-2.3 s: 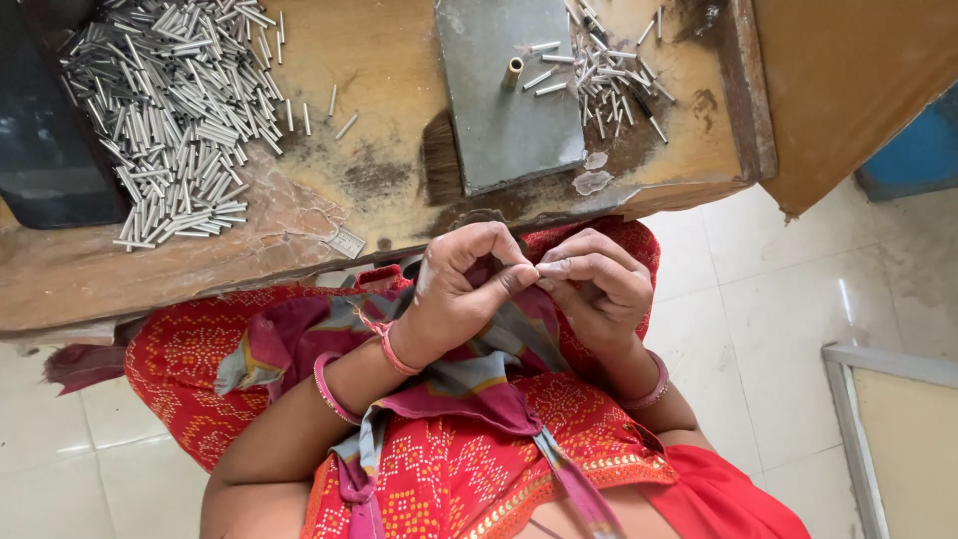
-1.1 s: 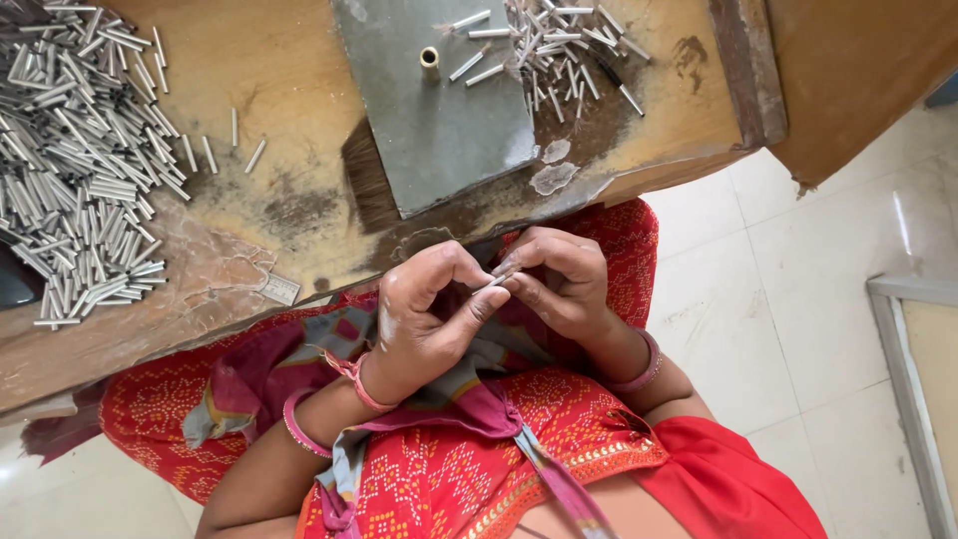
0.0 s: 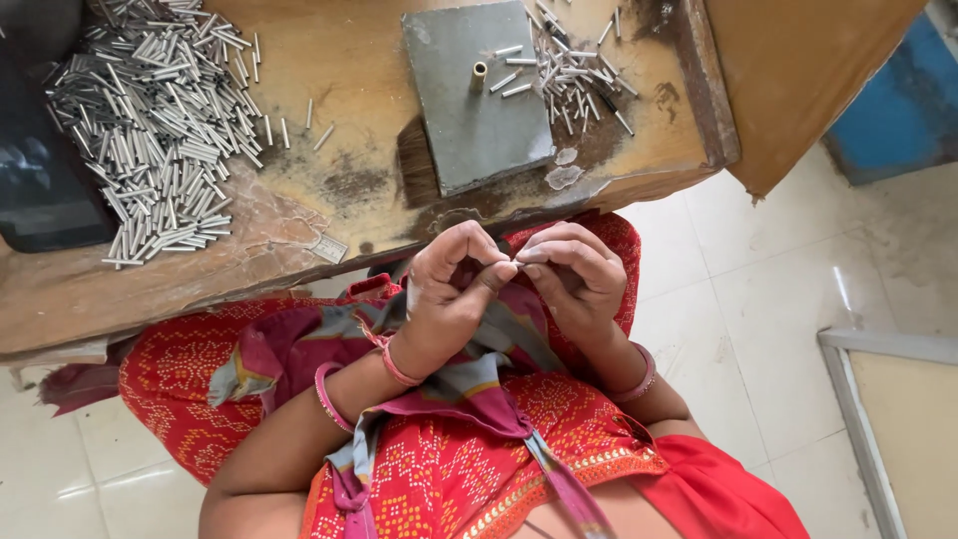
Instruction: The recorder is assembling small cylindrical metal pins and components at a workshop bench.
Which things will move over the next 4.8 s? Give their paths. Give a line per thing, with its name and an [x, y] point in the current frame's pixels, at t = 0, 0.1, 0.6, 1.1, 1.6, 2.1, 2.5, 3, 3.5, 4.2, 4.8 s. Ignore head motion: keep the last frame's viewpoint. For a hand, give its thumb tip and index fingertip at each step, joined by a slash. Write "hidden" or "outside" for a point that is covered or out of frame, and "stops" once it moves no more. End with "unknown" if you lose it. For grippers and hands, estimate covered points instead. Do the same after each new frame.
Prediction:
small silver metal pin: [516, 264] [515, 263] [513, 266] [518, 312] [557, 25] hidden hidden hidden hidden hidden hidden
tuft of brown bristles: hidden hidden hidden hidden hidden hidden hidden [455, 159] [474, 255] [472, 244] [480, 248]
left hand: [514, 269]/[496, 270] [512, 268]/[495, 270] [510, 266]/[490, 279] [512, 323]/[478, 313] [441, 223]/[417, 110] [378, 86]/[409, 79] [395, 158]/[381, 118] [415, 173]/[404, 149] [464, 271]/[467, 259] [475, 245]/[467, 250] [326, 141]/[329, 121]
right hand: [523, 263]/[527, 255] [521, 261]/[528, 256] [518, 264]/[527, 258] [531, 311]/[532, 303] [583, 46]/[585, 33] [432, 164]/[420, 148] [430, 150]/[425, 130] [461, 155]/[459, 148] [500, 243]/[494, 237] [479, 255]/[481, 246] [487, 245]/[487, 242]

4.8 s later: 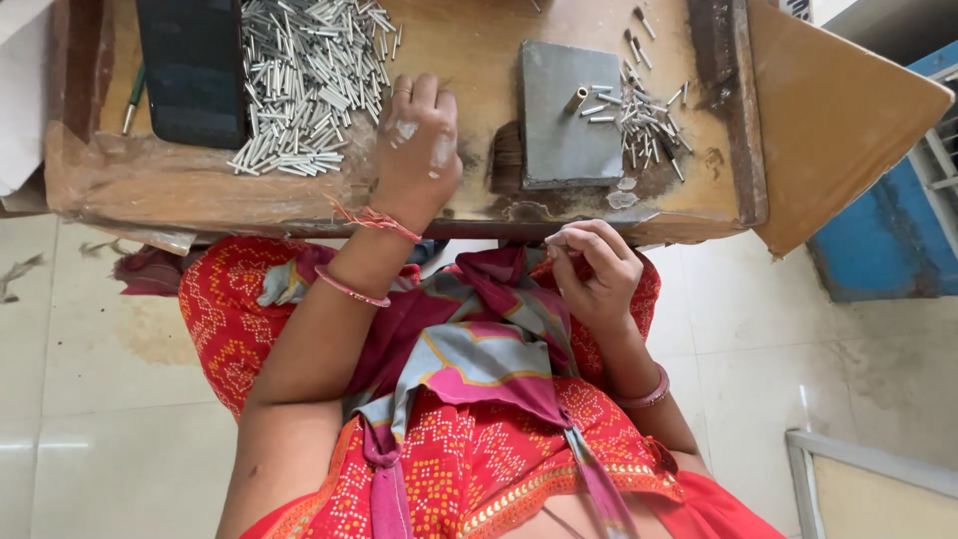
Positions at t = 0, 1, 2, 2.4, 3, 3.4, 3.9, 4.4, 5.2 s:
left hand: [435, 134]/[444, 118] [553, 256]/[572, 221] [572, 257]/[565, 250] [568, 254]/[557, 246] [559, 256]/[550, 248] [560, 257]/[549, 250] [561, 261]/[552, 255] [560, 261]/[554, 254] [555, 274]/[554, 262]
right hand: [554, 244]/[558, 238] [578, 235]/[572, 230] [601, 264]/[601, 255] [590, 263]/[589, 254] [576, 265]/[577, 256] [573, 267]/[574, 259] [569, 272]/[571, 263] [566, 275]/[568, 266] [560, 299]/[563, 286]

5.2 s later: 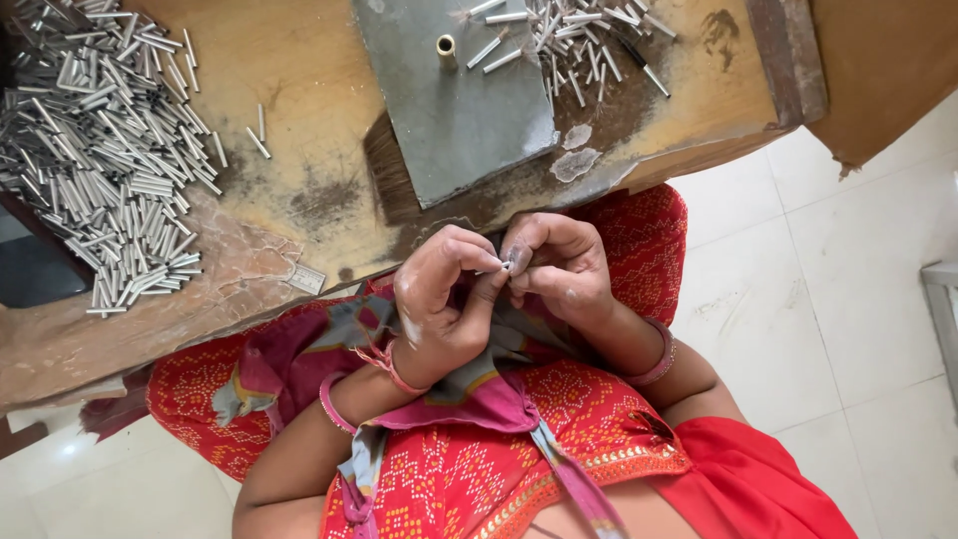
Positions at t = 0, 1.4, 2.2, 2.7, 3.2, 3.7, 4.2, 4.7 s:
brass tube: [446, 51] [446, 51] [446, 51] [446, 51] [476, 38] [452, 68] [425, 100] [428, 112]
small silver metal pin: [504, 265] hidden [265, 157] stops
tuft of brown bristles: hidden [520, 253] [511, 268] [509, 241] [490, 22] outside [516, 32] [431, 103]
left hand: [500, 266]/[488, 264] [304, 174]/[292, 172] [483, 271]/[480, 270] [507, 232]/[504, 228] [473, 69]/[453, 42] [502, 35]/[503, 16] [429, 116]/[432, 83] [446, 123]/[419, 108]
right hand: [524, 278]/[522, 267] [538, 255]/[534, 242] [512, 277]/[503, 247] [524, 237]/[523, 239] [502, 16]/[502, 18] outside [526, 25]/[526, 21] [438, 91]/[435, 82]

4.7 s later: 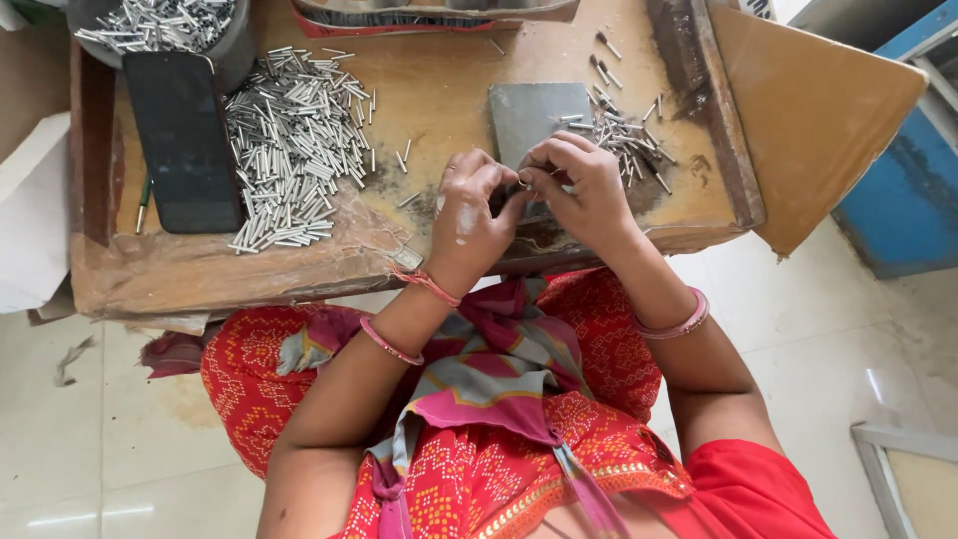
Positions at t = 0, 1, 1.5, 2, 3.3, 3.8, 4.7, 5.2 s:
tuft of brown bristles: [522, 180] [523, 179] [523, 179] [536, 205] hidden hidden [504, 259] [503, 265]
left hand: [525, 195]/[512, 183] [523, 193]/[512, 181] [521, 198]/[512, 184] [527, 213]/[521, 210] [466, 237]/[465, 232] [450, 228]/[459, 200] [484, 266]/[486, 260] [501, 267]/[496, 264]
right hand: [528, 174]/[528, 169] [530, 206]/[527, 153] [534, 183]/[535, 149] [555, 198]/[553, 197] [514, 228]/[508, 221] [483, 216]/[480, 203] [521, 261]/[510, 255] [509, 268]/[511, 261]

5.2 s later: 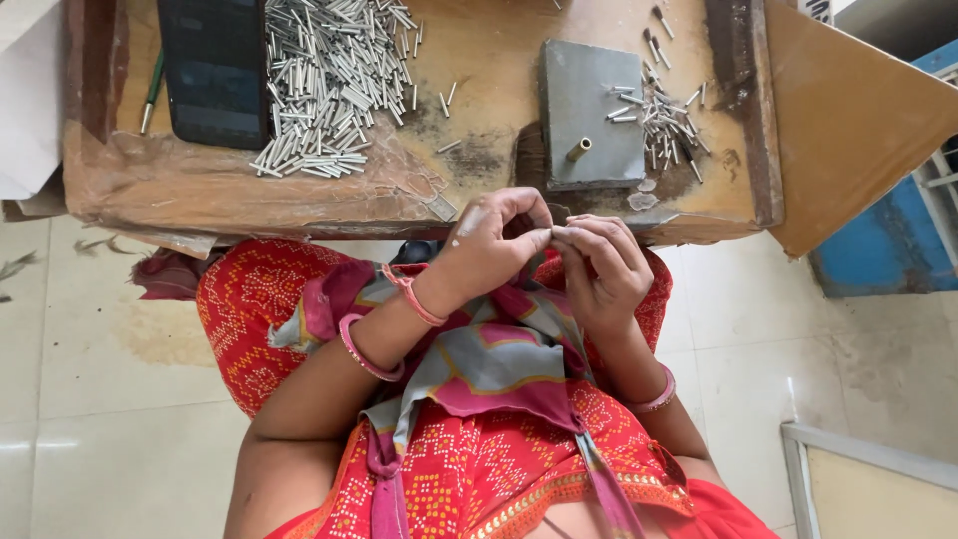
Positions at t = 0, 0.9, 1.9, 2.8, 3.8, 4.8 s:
small silver metal pin: [448, 147] [550, 222] [585, 269] [568, 254] [561, 259] [558, 262]
left hand: [546, 234]/[541, 230] [546, 227]/[554, 215] [561, 273]/[585, 262] [557, 265]/[548, 260] [548, 267]/[541, 261] [544, 270]/[533, 262]
right hand: [559, 236]/[565, 229] [581, 223]/[571, 218] [588, 270]/[592, 259] [581, 262]/[582, 254] [577, 276]/[581, 267] [559, 275]/[565, 270]

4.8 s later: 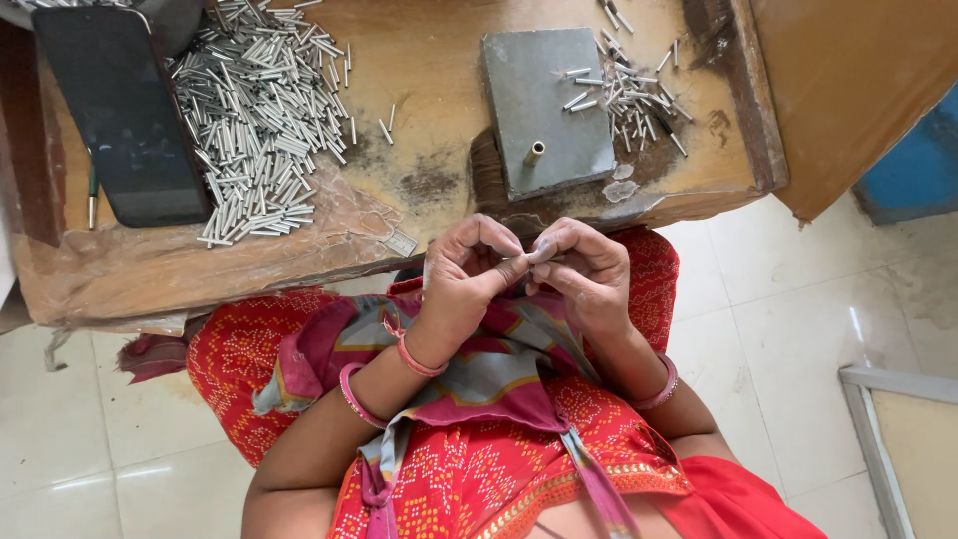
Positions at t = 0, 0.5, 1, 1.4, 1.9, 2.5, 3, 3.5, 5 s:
small silver metal pin: [528, 256] [531, 255] [534, 255] [533, 257] [531, 260] [531, 271] [526, 273] [525, 272] [555, 258]
left hand: [523, 261]/[508, 256] [528, 263]/[516, 258] [533, 263]/[523, 257] [533, 263]/[526, 255] [534, 266]/[526, 258] [533, 274]/[529, 266] [532, 278]/[527, 268] [531, 276]/[526, 266] [542, 257]/[556, 235]
right hand: [540, 264]/[544, 258] [543, 264]/[545, 256] [544, 265]/[545, 256] [546, 267]/[545, 258] [545, 272]/[543, 263] [548, 285]/[544, 273] [545, 293]/[540, 278] [546, 287]/[542, 279] [562, 264]/[557, 256]

